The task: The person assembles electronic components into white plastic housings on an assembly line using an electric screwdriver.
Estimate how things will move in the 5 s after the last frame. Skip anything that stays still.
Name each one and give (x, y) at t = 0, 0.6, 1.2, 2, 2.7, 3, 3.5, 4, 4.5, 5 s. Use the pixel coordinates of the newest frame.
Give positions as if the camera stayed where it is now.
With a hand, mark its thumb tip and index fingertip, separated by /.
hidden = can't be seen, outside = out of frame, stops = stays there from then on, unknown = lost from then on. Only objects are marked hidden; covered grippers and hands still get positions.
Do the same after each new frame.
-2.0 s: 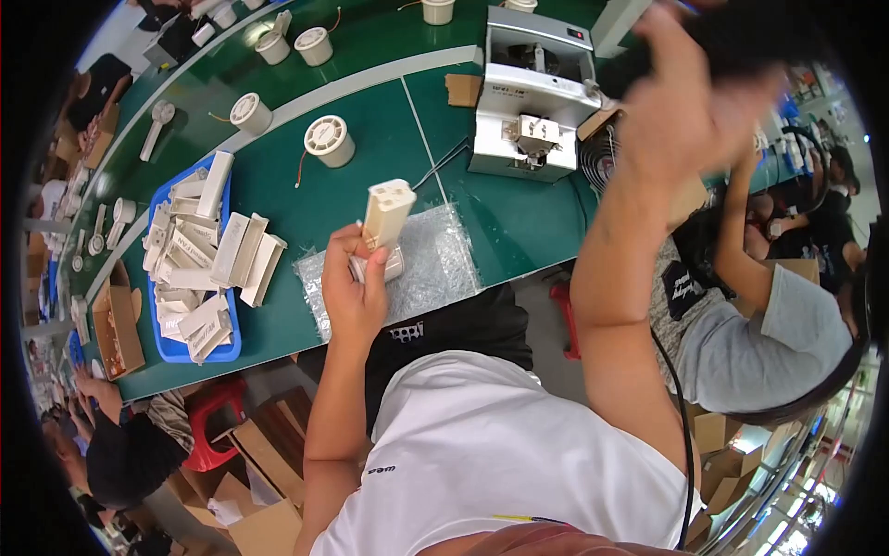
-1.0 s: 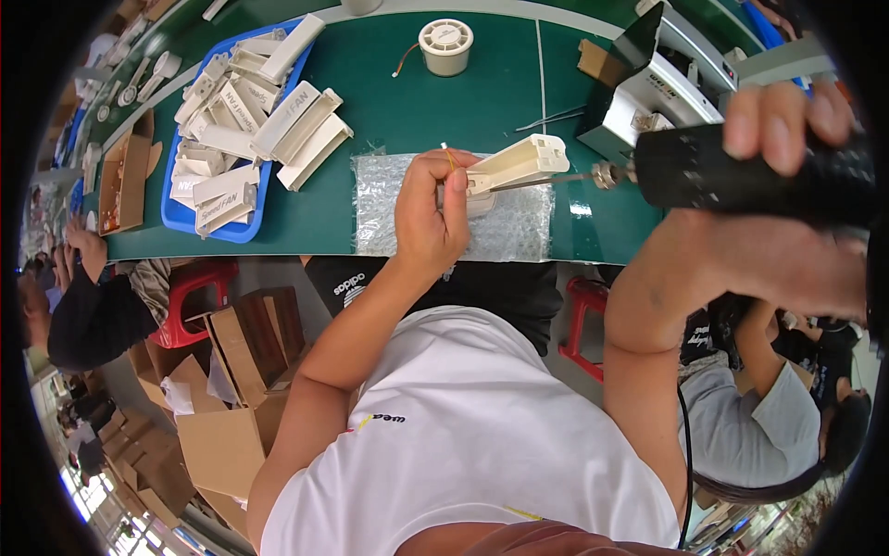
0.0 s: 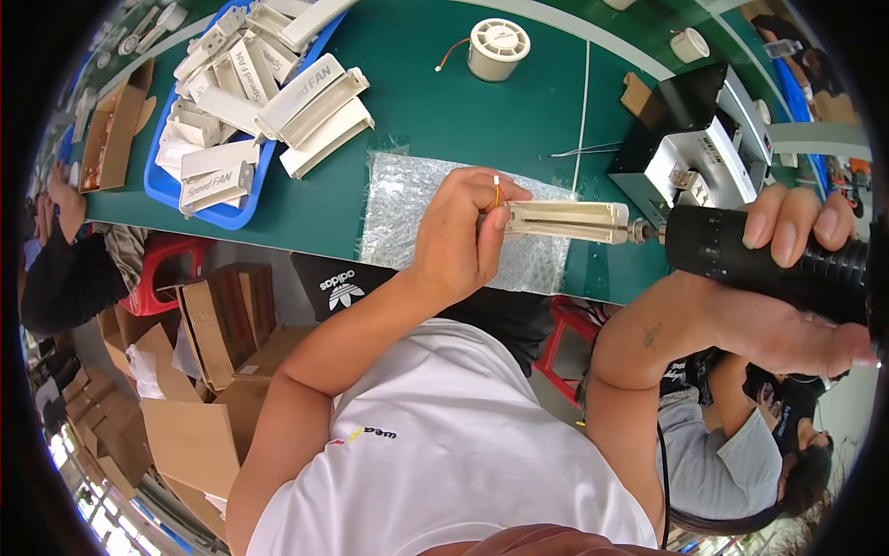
black electric screwdriver: (764, 257) (769, 245) (803, 233) (860, 259) (787, 261) (804, 304) (822, 293) (829, 211) (782, 257) (782, 261)
white fan with handle attached: (553, 221) (559, 221) (558, 216) (544, 214) (565, 207) (567, 214) (559, 213) (546, 216) (564, 218) (567, 216)
left hand: (503, 203)/(499, 204) (504, 204)/(499, 203) (533, 228)/(525, 217) (499, 196)/(504, 202) (515, 192)/(513, 199) (511, 197)/(519, 194) (512, 198)/(515, 199) (506, 196)/(502, 193) (510, 192)/(520, 193) (510, 197)/(517, 200)
right hand: (865, 347)/(827, 184) (859, 348)/(824, 212) (847, 315)/(830, 180) unknown

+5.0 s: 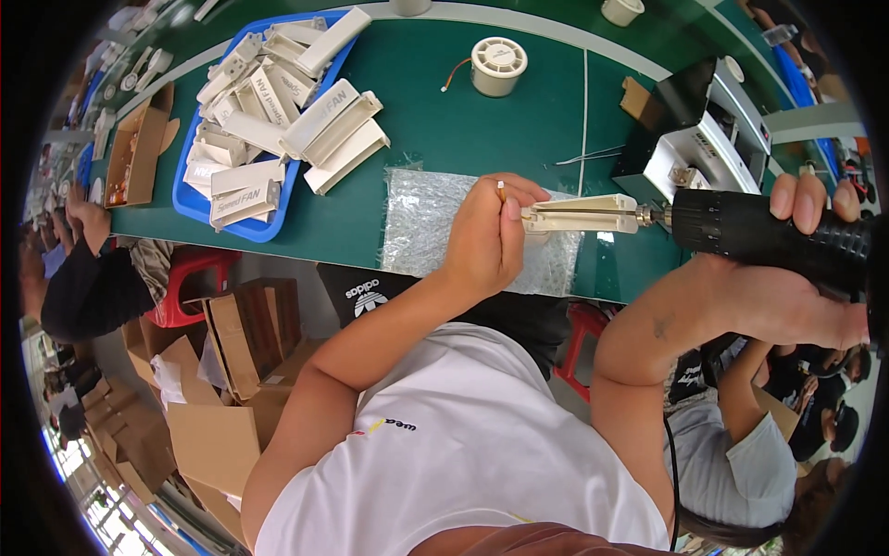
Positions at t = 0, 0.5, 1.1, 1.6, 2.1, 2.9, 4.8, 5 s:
black electric screwdriver: (771, 236) (762, 217) (826, 186) (841, 173) stops
white fan with handle attached: (569, 215) (595, 208) (537, 160) (519, 86) outside hidden hidden hidden
round white fan head with wire: (621, 10) (621, 10) (621, 10) (621, 10) (621, 10) outside (373, 241) (349, 231)
white plastic handle housing: (318, 115) (318, 115) (318, 115) (318, 115) (318, 115) (318, 115) (324, 137) (333, 93)
left hand: (514, 201)/(521, 204) (540, 197)/(543, 198) (483, 146)/(489, 151) (467, 48)/(473, 56) outside outside (380, 230)/(385, 219) (375, 202)/(379, 194)

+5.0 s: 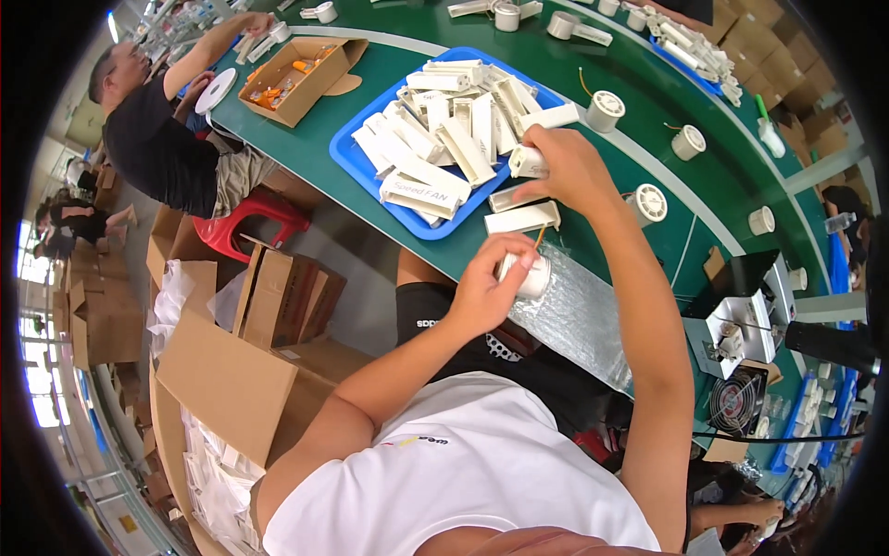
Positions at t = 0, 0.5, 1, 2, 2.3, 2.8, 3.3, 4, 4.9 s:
round white fan head with wire: (525, 274) (540, 286) (546, 295) (554, 309) (560, 319) (566, 282) (602, 308) (588, 311) (593, 318)
white plastic handle housing: (531, 161) (600, 245) (604, 257) (588, 292) (608, 326) (626, 296) (647, 317) (629, 297) (626, 292)
left hand: (528, 262)/(531, 257) (552, 277)/(558, 272) (564, 285)/(568, 283) (575, 319)/(578, 263) (594, 318)/(590, 300) (590, 321)/(595, 259) (609, 339)/(626, 287) (599, 343)/(604, 286) (600, 343)/(610, 288)
right hand: (521, 194)/(531, 146) (584, 255)/(597, 229) (596, 265)/(597, 239) (580, 327)/(589, 267) (614, 348)/(613, 282) (632, 329)/(620, 289) (648, 330)/(660, 308) (603, 314)/(626, 276) (598, 313)/(618, 277)

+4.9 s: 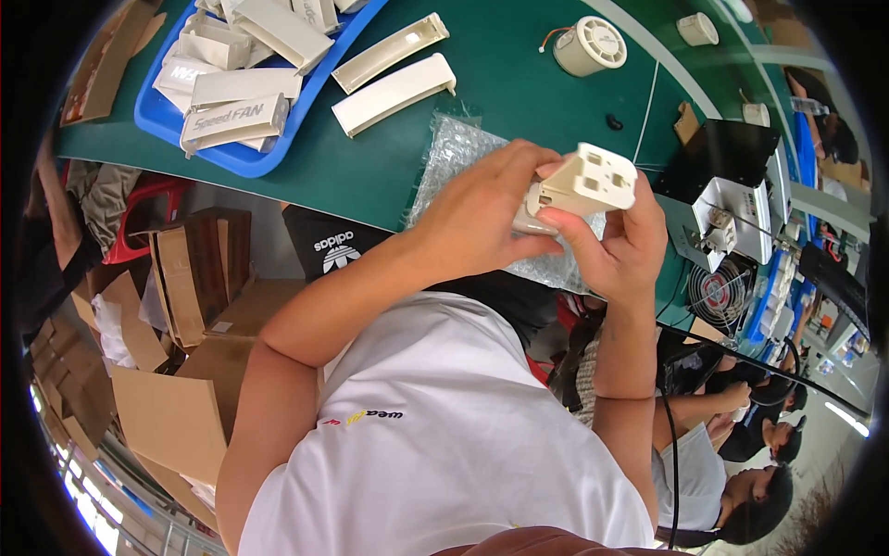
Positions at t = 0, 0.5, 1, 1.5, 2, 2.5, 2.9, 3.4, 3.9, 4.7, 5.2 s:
black electric screwdriver: (836, 281) (836, 281) (836, 281) (831, 352) (800, 337) (786, 275) (791, 323) (837, 307) (792, 327) (791, 330) (833, 302)
round white fan head with wire: (535, 211) (529, 200) (545, 208) (579, 229) (578, 224) (569, 220) (578, 223) (585, 226) (576, 226) stops
white plastic handle housing: (586, 182) (589, 215) (580, 178) (602, 201) (616, 211) (616, 221) (624, 230) (612, 199) (622, 216) (622, 232) (603, 206)
left hand: (549, 241)/(555, 167) (543, 234)/(555, 209) (523, 153)/(525, 157) (549, 166)/(541, 169) (553, 165)/(547, 168) (558, 173)/(552, 174) (567, 186)/(560, 185) (549, 164)/(546, 169) (557, 173)/(549, 173) (572, 183)/(565, 187) (541, 166)/(535, 179)
right hand: (543, 214)/(569, 157) (532, 232)/(569, 187) (706, 249)/(754, 251) (860, 383)/(862, 358) (853, 384)/(869, 310) (843, 358)/(847, 266) (826, 422)/(840, 320) unknown

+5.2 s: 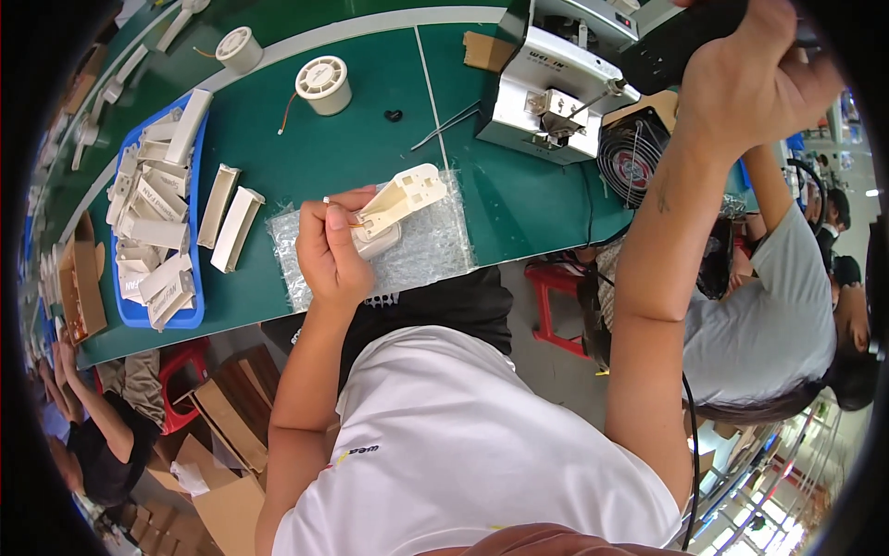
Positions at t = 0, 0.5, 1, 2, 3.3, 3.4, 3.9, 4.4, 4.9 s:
black electric screwdriver: (688, 44) (649, 121) (607, 145) (777, 132) (719, 28) stops
round white fan head with wire: (375, 236) (379, 234) (380, 233) outside outside outside outside outside hidden
white plastic handle housing: (400, 199) (414, 198) (419, 205) outside outside outside outside hidden hidden
round white fan head with wire: hidden hidden hidden hidden (108, 323) (97, 332) (152, 242) (229, 194) (333, 229)
white plastic handle housing: (187, 128) (187, 128) hidden hidden (177, 143) (179, 142) (294, 224) (367, 297) (407, 234)
left hand: (334, 210)/(348, 219) (354, 208)/(367, 208) (363, 208)/(371, 210) outside (99, 376)/(103, 284) (105, 400)/(97, 293) (128, 280)/(143, 208) (270, 195)/(233, 165) (387, 233)/(342, 169)

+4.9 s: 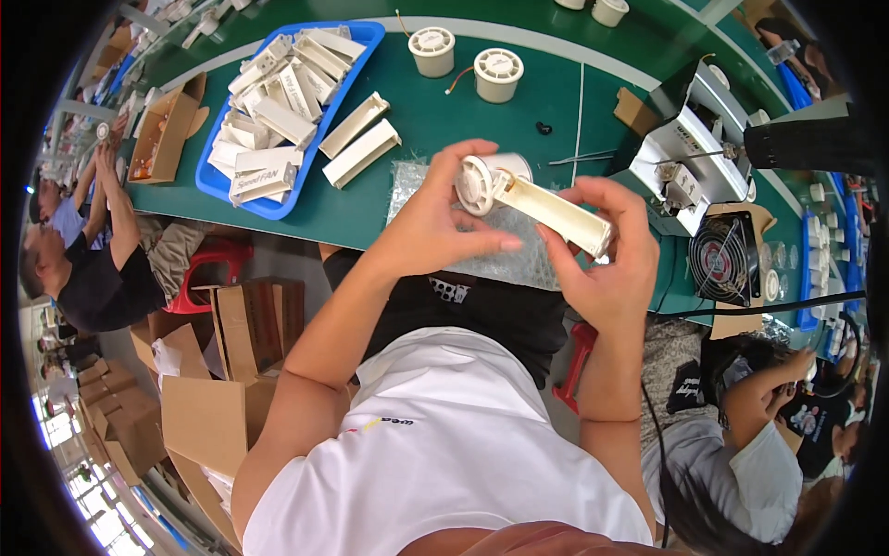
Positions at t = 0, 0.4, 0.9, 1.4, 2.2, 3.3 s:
round white fan head with wire: (489, 182) (492, 203) (487, 210) (495, 216) (478, 219) (488, 225)
white plastic handle housing: (554, 214) (542, 166) (534, 177) (553, 195) (541, 220) (541, 222)
left hand: (508, 217)/(490, 147) (511, 231)/(493, 179) (509, 235)/(498, 180) (514, 241)/(503, 187) (492, 247)/(485, 221) (503, 251)/(503, 190)
right hand: (546, 226)/(576, 185) (509, 206)/(533, 163) (509, 212)/(533, 167) (517, 220)/(544, 173) (507, 235)/(530, 196) (511, 236)/(525, 198)

